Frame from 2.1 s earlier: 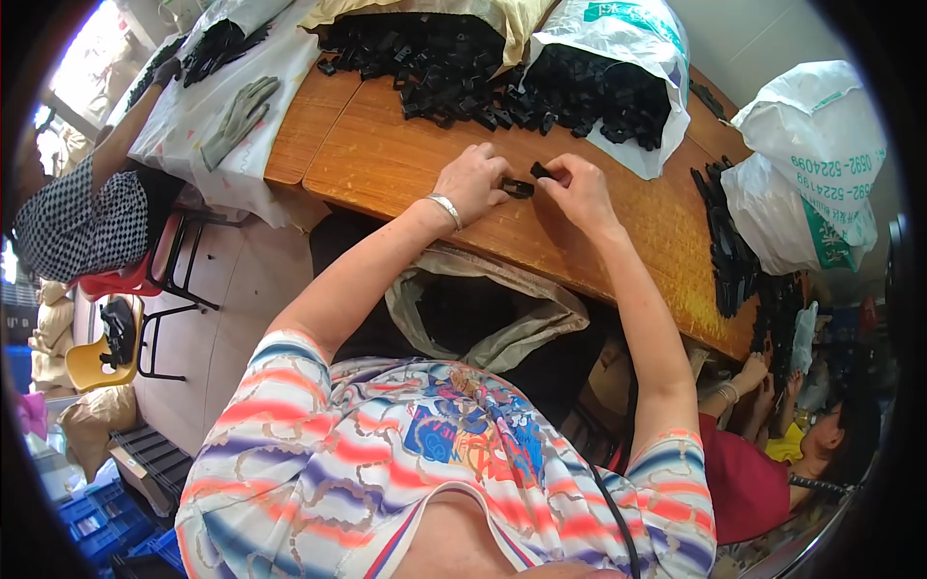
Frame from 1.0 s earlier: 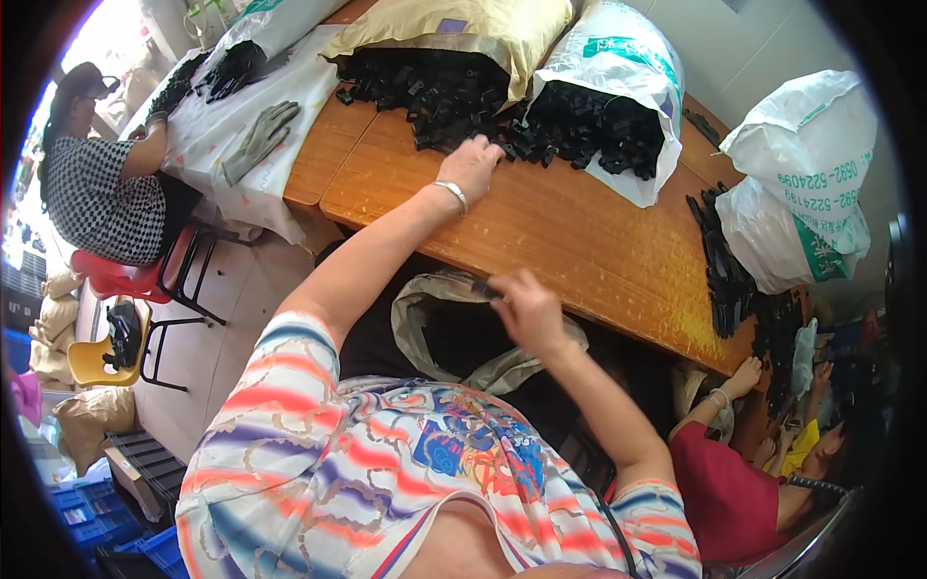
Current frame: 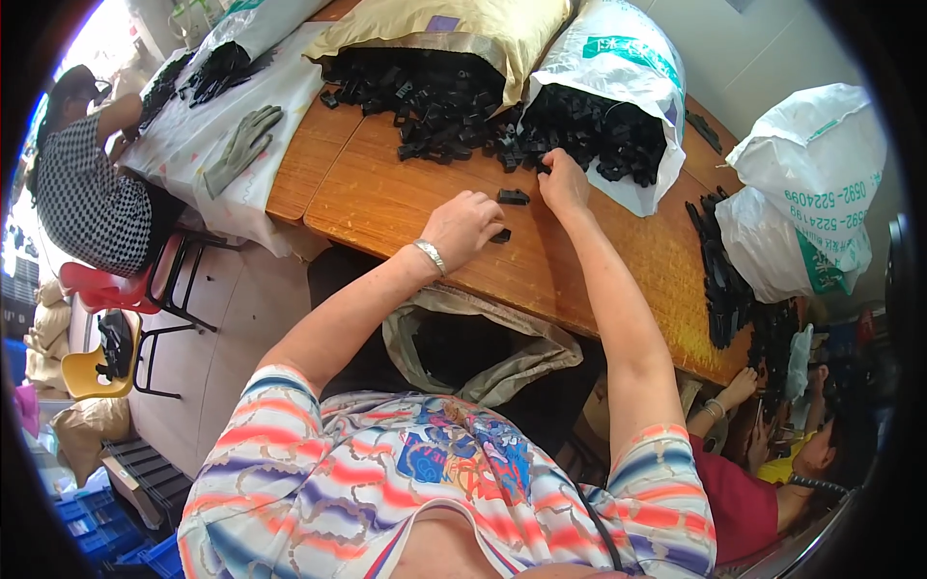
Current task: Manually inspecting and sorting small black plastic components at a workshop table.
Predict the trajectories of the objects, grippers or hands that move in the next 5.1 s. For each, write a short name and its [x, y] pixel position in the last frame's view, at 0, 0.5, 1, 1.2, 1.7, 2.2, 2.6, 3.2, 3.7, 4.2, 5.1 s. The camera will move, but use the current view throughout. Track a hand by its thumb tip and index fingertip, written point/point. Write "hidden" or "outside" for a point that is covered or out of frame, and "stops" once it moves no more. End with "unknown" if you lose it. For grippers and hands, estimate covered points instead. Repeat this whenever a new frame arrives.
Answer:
black plastic buckle frame: [500, 236] [494, 227] [493, 226] [493, 226] [488, 226] [483, 223] hidden hidden hidden hidden hidden
black plastic buckle insert: [543, 168] [542, 227] [524, 257] [528, 248] [505, 228] hidden hidden hidden hidden hidden hidden
black plastic buckle frame: [513, 197] [513, 197] [513, 197] [513, 197] [513, 197] [513, 197] [511, 196] [504, 220] stops
black plastic buckle insert: hidden hidden hidden hidden hidden hidden hidden hidden [554, 180] [558, 224] [515, 222]
right hand: [540, 175]/[549, 160] [548, 228]/[552, 220] [529, 262]/[529, 247] [528, 258]/[530, 241] [502, 235]/[501, 220] [503, 242]/[498, 223] [466, 360]/[462, 343] [535, 161]/[537, 142] [552, 188]/[551, 178] [557, 223]/[562, 218] [517, 229]/[512, 214]

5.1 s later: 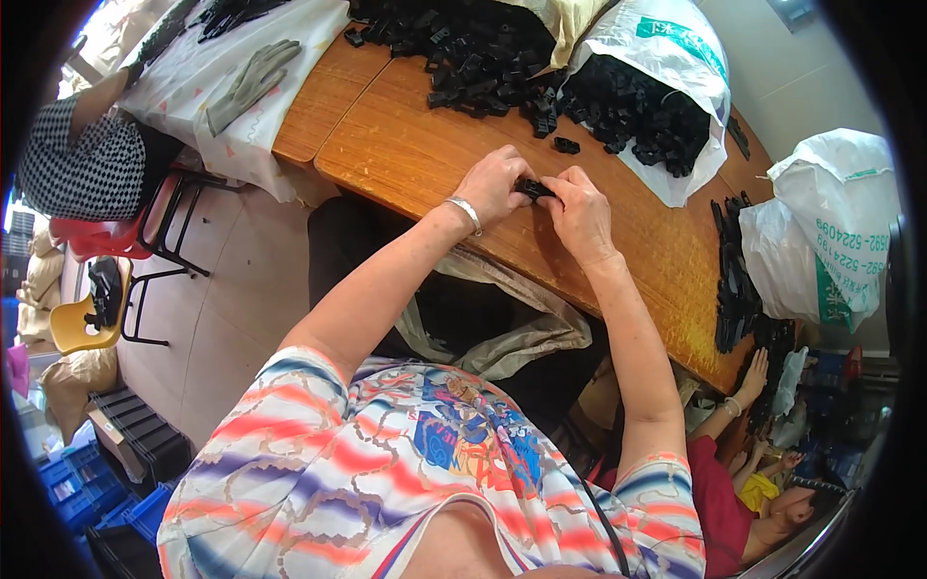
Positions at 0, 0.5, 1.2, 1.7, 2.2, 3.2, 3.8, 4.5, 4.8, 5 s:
black plastic buckle insert: [566, 145] [566, 145] [566, 145] [560, 168] [559, 203] [524, 177] hidden hidden hidden hidden
black plastic buckle frame: hidden hidden hidden hidden hidden hidden hidden [528, 148] [544, 179] [543, 177]
black plastic buckle insert: hidden hidden hidden hidden hidden hidden hidden [556, 134] [578, 168] [583, 184]
left hand: [526, 195]/[527, 179] [511, 183]/[535, 163] [534, 129]/[532, 120] [513, 145]/[502, 144] [514, 172]/[514, 155] [511, 173]/[512, 159] [559, 127]/[567, 110] [526, 146]/[533, 131] [541, 173]/[543, 164] [539, 177]/[542, 160]
right hand: [544, 197]/[542, 180] [536, 209]/[539, 200] [564, 190]/[561, 184] [552, 173]/[566, 164] [570, 202]/[565, 185] [534, 189]/[530, 169] [470, 319]/[467, 298] [563, 141]/[555, 127] [573, 174]/[581, 162] [570, 184]/[579, 179]

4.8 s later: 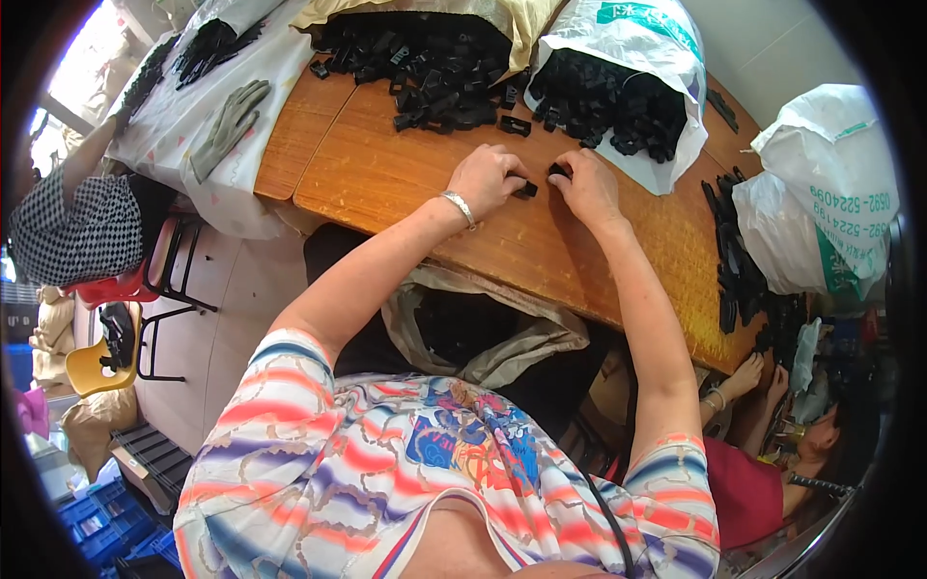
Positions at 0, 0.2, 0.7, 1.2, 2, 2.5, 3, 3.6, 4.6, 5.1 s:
black plastic buckle frame: [523, 187] [521, 185] [523, 185] [522, 186] [491, 264] hidden hidden hidden hidden hidden
black plastic buckle insert: [558, 171] [564, 186] [557, 195] [557, 189] [499, 268] hidden hidden hidden hidden hidden
black plastic buckle frame: hidden hidden hidden hidden hidden [508, 157] [515, 192] [509, 191] hidden hidden
black plastic buckle insert: hidden hidden hidden hidden hidden hidden [579, 171] [527, 193] hidden hidden
black plastic buckle frame: hidden hidden hidden hidden hidden hidden hidden hidden [509, 155] [514, 190]
left hand: [519, 181]/[520, 172] [517, 186]/[518, 169] [508, 189]/[508, 173] [507, 190]/[509, 173] [484, 137]/[500, 124] [500, 156]/[498, 149] [509, 183]/[518, 169] [500, 203]/[501, 184] [493, 153]/[496, 145] [505, 199]/[512, 175]
right hand: [553, 177]/[560, 163] [551, 189]/[560, 182] [560, 200]/[558, 189] [550, 200]/[552, 182] [499, 279]/[498, 258] [590, 169]/[585, 159] [568, 184]/[591, 177] [523, 201]/[525, 187] [557, 192]/[554, 188] [559, 153]/[581, 161]

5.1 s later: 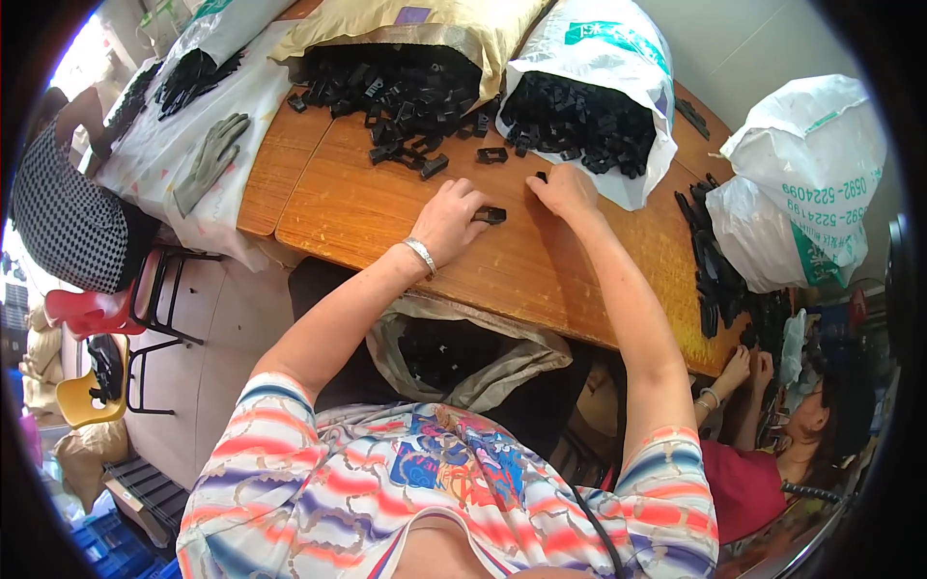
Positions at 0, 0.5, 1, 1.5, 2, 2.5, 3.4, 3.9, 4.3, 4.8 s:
black plastic buckle frame: [490, 216] [489, 211] [483, 209] [476, 278] hidden hidden hidden hidden hidden hidden
black plastic buckle insert: [542, 178] [537, 198] [497, 211] [483, 283] hidden hidden hidden hidden hidden hidden
black plastic buckle frame: hidden hidden hidden hidden [470, 199] [483, 223] [488, 229] [483, 240] [479, 239] [480, 282]
black plastic buckle insert: hidden hidden hidden hidden hidden hidden [511, 221] [517, 231] [498, 241] [489, 286]
left hand: [481, 225]/[487, 201] [479, 219]/[477, 200] [481, 218]/[478, 200] [451, 202]/[458, 179] [463, 193]/[468, 188] [477, 233]/[480, 213] [477, 234]/[482, 217] [475, 246]/[474, 229] [478, 249]/[478, 232] [457, 231]/[469, 215]
right hand: [532, 176]/[555, 182] [544, 200]/[531, 190] [497, 218]/[495, 202] [485, 292]/[485, 270] [537, 167]/[531, 144] [537, 154]/[525, 139] [519, 227]/[511, 217] [514, 243]/[527, 232] [502, 244]/[495, 228] [493, 292]/[489, 275]

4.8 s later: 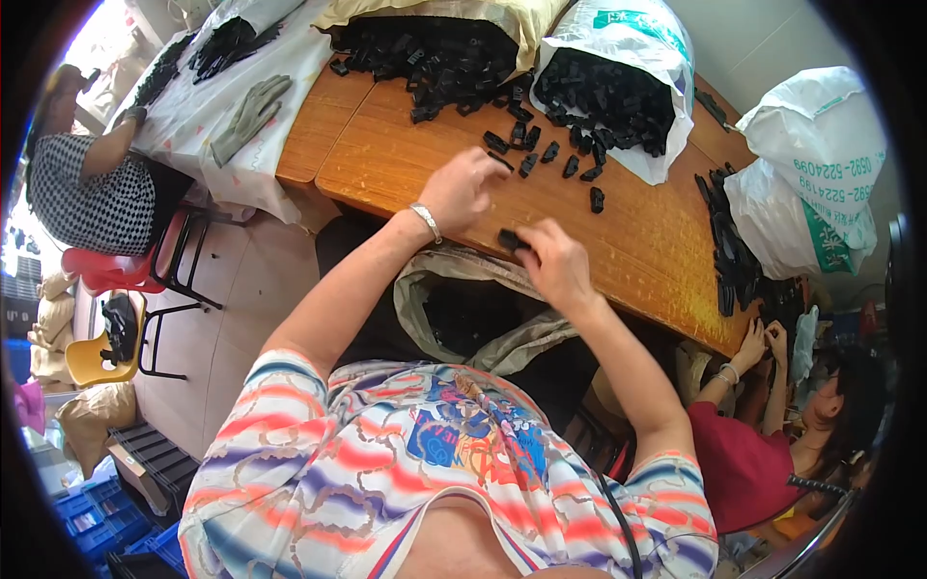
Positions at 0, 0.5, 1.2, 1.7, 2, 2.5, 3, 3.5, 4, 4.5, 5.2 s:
black plastic buckle frame: [500, 161] [507, 180] [502, 178] [492, 174] [498, 242] hidden hidden hidden hidden hidden hidden
black plastic buckle insert: [529, 165] [528, 168] [521, 170] [513, 213] [508, 245] hidden hidden hidden hidden hidden hidden
black plastic buckle frame: [495, 142] [495, 142] [495, 142] [495, 142] [495, 142] [519, 156] [510, 169] [500, 183] [496, 182] hidden hidden
black plastic buckle insert: hidden hidden hidden [569, 164] [569, 164] [569, 164] [538, 176] [520, 182] [502, 185] hidden hidden
left hand: [489, 190]/[501, 176] [495, 183]/[495, 168] [492, 184]/[492, 168] [489, 181]/[489, 166] [477, 169]/[497, 161] [513, 159]/[519, 146] [507, 137]/[514, 133] [500, 193]/[500, 170] [495, 193]/[492, 177] [423, 114]/[416, 96] [506, 204]/[510, 188]
right hand: [522, 249]/[519, 232] [538, 165]/[526, 155] [525, 180]/[525, 165] [515, 188]/[514, 179] [506, 256]/[512, 239] [550, 189]/[550, 170] [536, 183]/[541, 167] [523, 190]/[523, 175] [514, 198]/[504, 177] [485, 303]/[480, 283] [601, 204]/[593, 192]

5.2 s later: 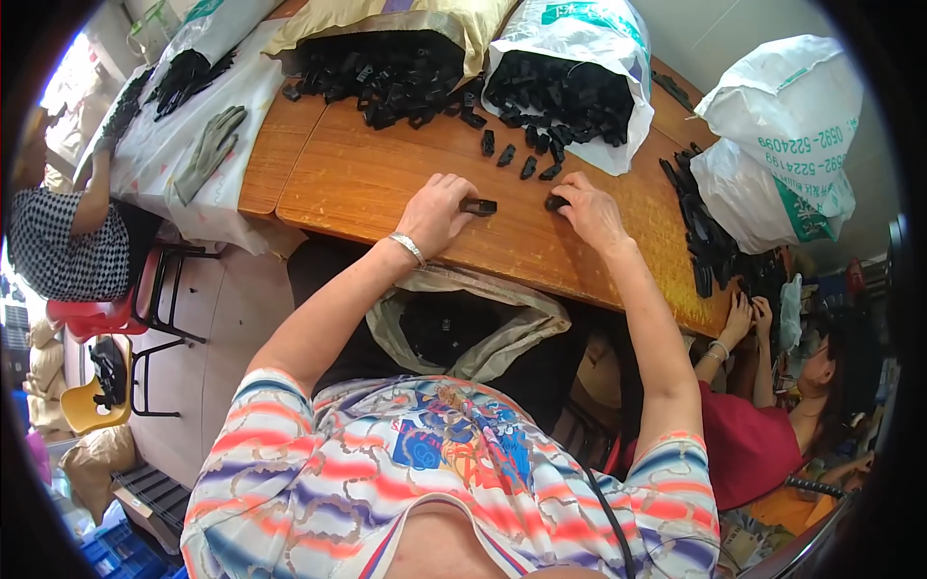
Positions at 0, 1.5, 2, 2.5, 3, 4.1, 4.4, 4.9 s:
black plastic buckle insert: [556, 203] [493, 204] [487, 213] hidden hidden hidden hidden hidden
black plastic buckle frame: hidden hidden hidden hidden [462, 180] [455, 200] [453, 199] [475, 273]
black plastic buckle insert: hidden hidden hidden hidden [510, 168] [475, 192] [464, 198] [486, 275]
left hand: [470, 213]/[472, 196] [468, 211]/[466, 195] [470, 223]/[471, 206] [388, 126]/[385, 112] [450, 186]/[459, 172] [444, 206]/[441, 189] [444, 206]/[442, 190] [442, 170]/[451, 150]
right hand: [567, 202]/[558, 190] [497, 214]/[493, 199] [496, 220]/[501, 210] [481, 243]/[488, 232] [519, 164]/[517, 158] [482, 200]/[482, 185] [468, 207]/[465, 190] [485, 284]/[483, 264]

